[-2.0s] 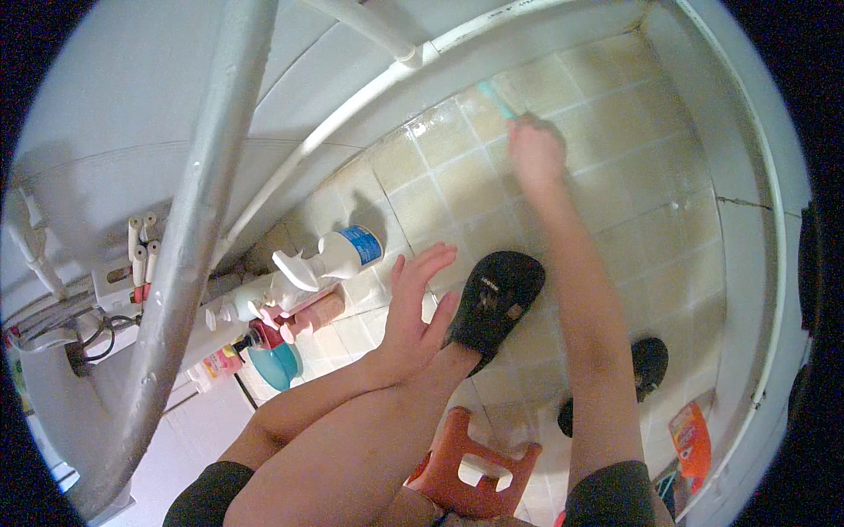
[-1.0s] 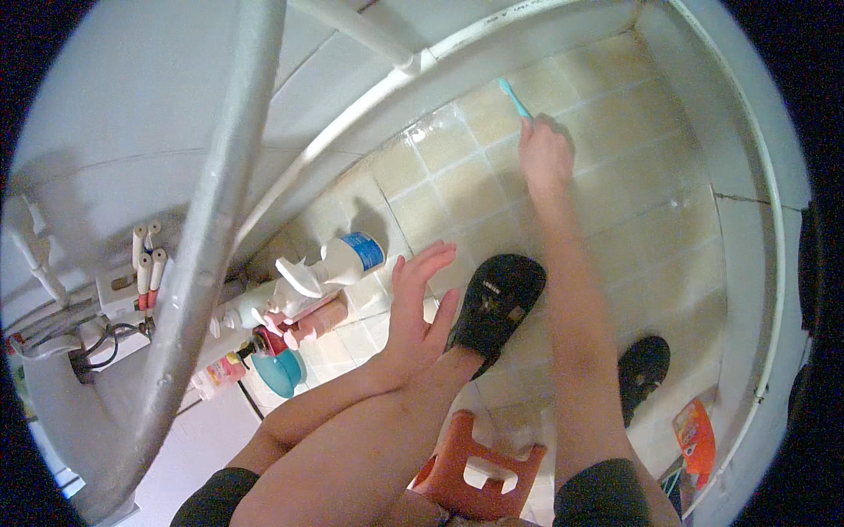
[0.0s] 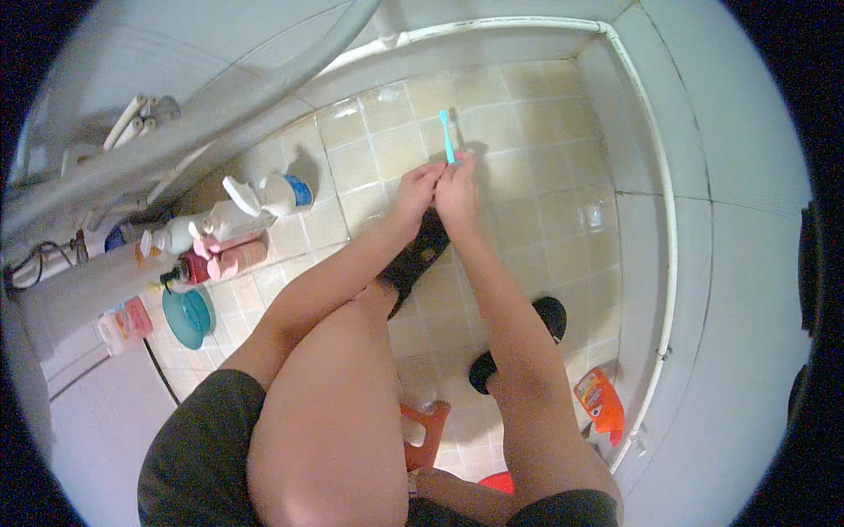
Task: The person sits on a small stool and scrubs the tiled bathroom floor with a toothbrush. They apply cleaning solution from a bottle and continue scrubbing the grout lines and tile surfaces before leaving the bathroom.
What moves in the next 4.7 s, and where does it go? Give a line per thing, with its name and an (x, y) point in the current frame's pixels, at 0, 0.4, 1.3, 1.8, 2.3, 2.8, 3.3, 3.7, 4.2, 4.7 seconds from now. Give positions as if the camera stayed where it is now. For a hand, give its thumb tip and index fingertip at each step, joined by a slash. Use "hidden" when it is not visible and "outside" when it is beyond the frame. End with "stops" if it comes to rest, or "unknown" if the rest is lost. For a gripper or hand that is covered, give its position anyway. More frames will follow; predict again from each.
turquoise toothbrush: (448, 140) (478, 138) (625, 92) (664, 133) (612, 100) (628, 106) (627, 115) (627, 141) (625, 160) (623, 172)
left hand: (439, 164)/(450, 167) (390, 181)/(397, 187) unknown
right hand: (448, 164)/(458, 157) (479, 161)/(486, 167) (627, 138)/(644, 124) (667, 176)/(679, 163) (628, 142)/(637, 124) (638, 150)/(650, 132) (622, 146)/(632, 132) (577, 116)/(574, 124) (559, 93)/(552, 82) (592, 121)/(581, 112)

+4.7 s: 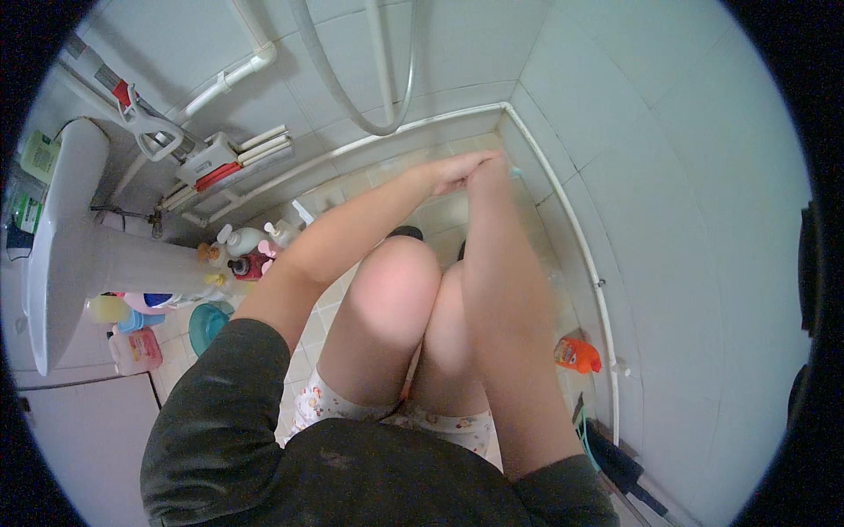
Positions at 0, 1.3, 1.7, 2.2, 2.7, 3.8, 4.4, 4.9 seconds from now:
turquoise toothbrush: (513, 171) (476, 138) (467, 136) (471, 138) (502, 123) (506, 154) (468, 69) (504, 81)
right hand: (489, 150)/(483, 147) (484, 140)/(477, 141) (470, 136)/(461, 141) (481, 136)/(472, 140) (471, 138)/(461, 139) (469, 133)/(458, 124) (477, 98)/(446, 91) (491, 102)/(453, 101)

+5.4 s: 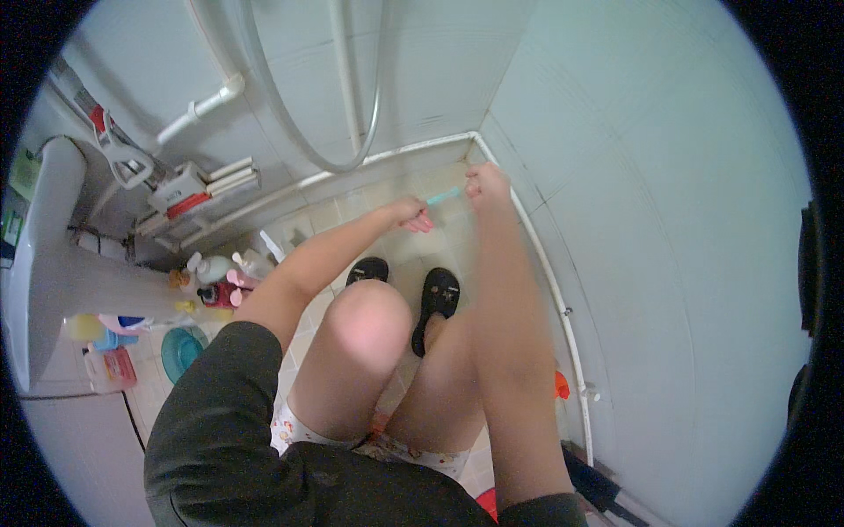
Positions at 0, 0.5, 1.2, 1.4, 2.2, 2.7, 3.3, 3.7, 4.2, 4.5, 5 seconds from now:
turquoise toothbrush: (442, 198) (413, 200) (410, 219) (419, 216) (394, 214) (404, 203) (412, 204) (402, 208) (400, 212) (413, 232) (404, 195)
left hand: (426, 203)/(424, 213) (411, 215)/(406, 220) (391, 258)/(391, 247) (335, 270)/(338, 264) (291, 286)/(295, 282) (324, 280)/(327, 276) (329, 275)/(331, 275) (309, 276)/(311, 275) (297, 281)/(300, 280) (270, 324)/(273, 322) (310, 283)/(312, 282)
right hand: (469, 171)/(474, 169) (450, 185)/(459, 193) (404, 237)/(400, 244) (423, 227)/(422, 233) (399, 222)/(407, 223) (409, 214)/(411, 203) (410, 222)/(411, 210) (405, 221)/(407, 211) (405, 227)/(407, 217) (412, 240)/(414, 231) (405, 205)/(407, 195)

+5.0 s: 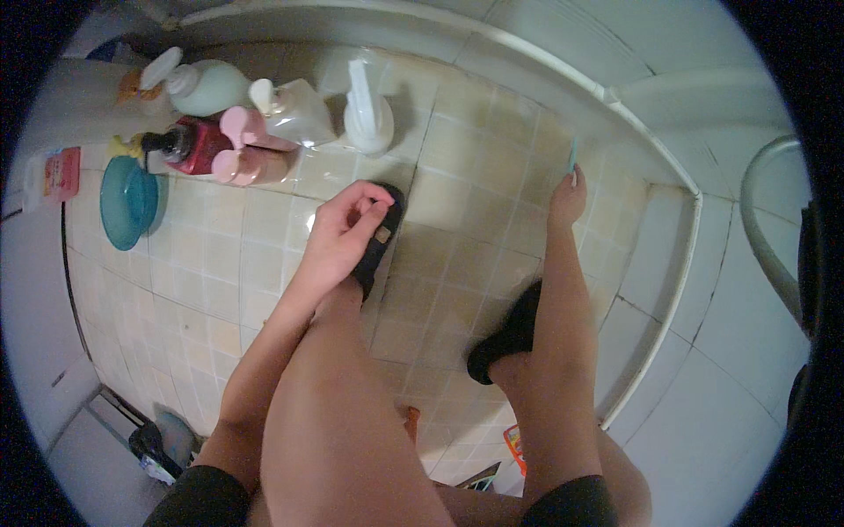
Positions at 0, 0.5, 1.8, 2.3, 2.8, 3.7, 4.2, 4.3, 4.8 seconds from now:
turquoise toothbrush: (572, 158) (575, 151) (555, 141) (557, 145) (547, 133) (544, 131) (551, 115) (560, 126) (579, 135)
left hand: (383, 210)/(388, 209) (397, 225)/(401, 225) (335, 228)/(337, 222) (477, 269)/(485, 259) (465, 247)/(472, 244) (452, 256)/(454, 250) (440, 253)/(444, 249) stops
right hand: (565, 172)/(575, 161) (565, 162)/(573, 151) (551, 158)/(555, 150) (553, 167)/(557, 156) (548, 155)/(550, 148) (537, 150)/(532, 149) (567, 144)/(563, 132) (574, 150)/(572, 140) (590, 154)/(595, 151)

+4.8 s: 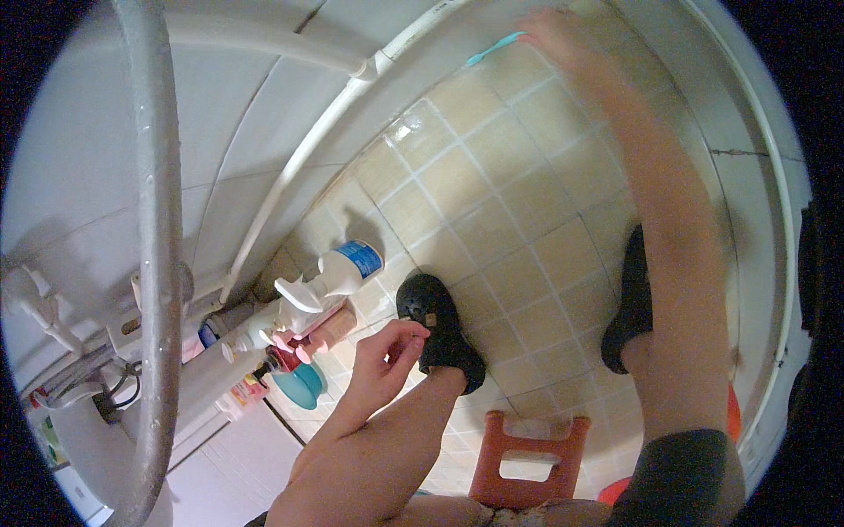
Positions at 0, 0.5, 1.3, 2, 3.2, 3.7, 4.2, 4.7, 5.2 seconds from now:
turquoise toothbrush: (496, 47) (453, 68) (452, 70) (510, 32) (527, 41) (516, 35) (436, 87) (453, 78) (456, 73)
left hand: (420, 341)/(422, 333) (414, 343)/(417, 337) (417, 341)/(421, 333) (409, 344)/(410, 337) (412, 337)/(415, 330) (410, 342)/(413, 336) (410, 345)/(413, 337) (404, 349)/(406, 343) (406, 349)/(408, 343)
right hand: (525, 46)/(527, 36) (485, 64)/(481, 51) (484, 62)/(480, 52) (535, 23)/(531, 13) (558, 47)/(559, 40) (543, 27)/(546, 18) (454, 80)/(457, 69) (479, 74)/(484, 64) (479, 71)/(484, 59)

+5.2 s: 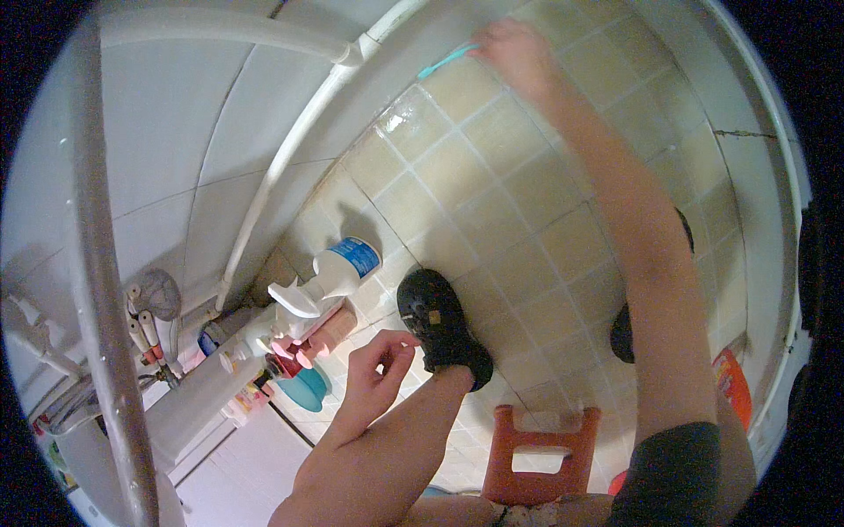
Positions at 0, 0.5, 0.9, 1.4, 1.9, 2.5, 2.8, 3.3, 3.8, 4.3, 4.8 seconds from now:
turquoise toothbrush: (448, 59) (410, 90) (405, 94) (402, 92) (440, 68) (421, 83) (428, 77) (430, 80) (434, 78) (441, 68) (433, 74)
right hand: (472, 55)/(477, 44) (432, 84)/(437, 70) (426, 86)/(430, 75) (426, 84)/(433, 73) (463, 66)/(467, 56) (444, 80)/(451, 66) (453, 77)/(455, 63) (450, 80)/(456, 71) (453, 79)/(458, 67) (467, 66)/(466, 53) (455, 77)/(458, 67)

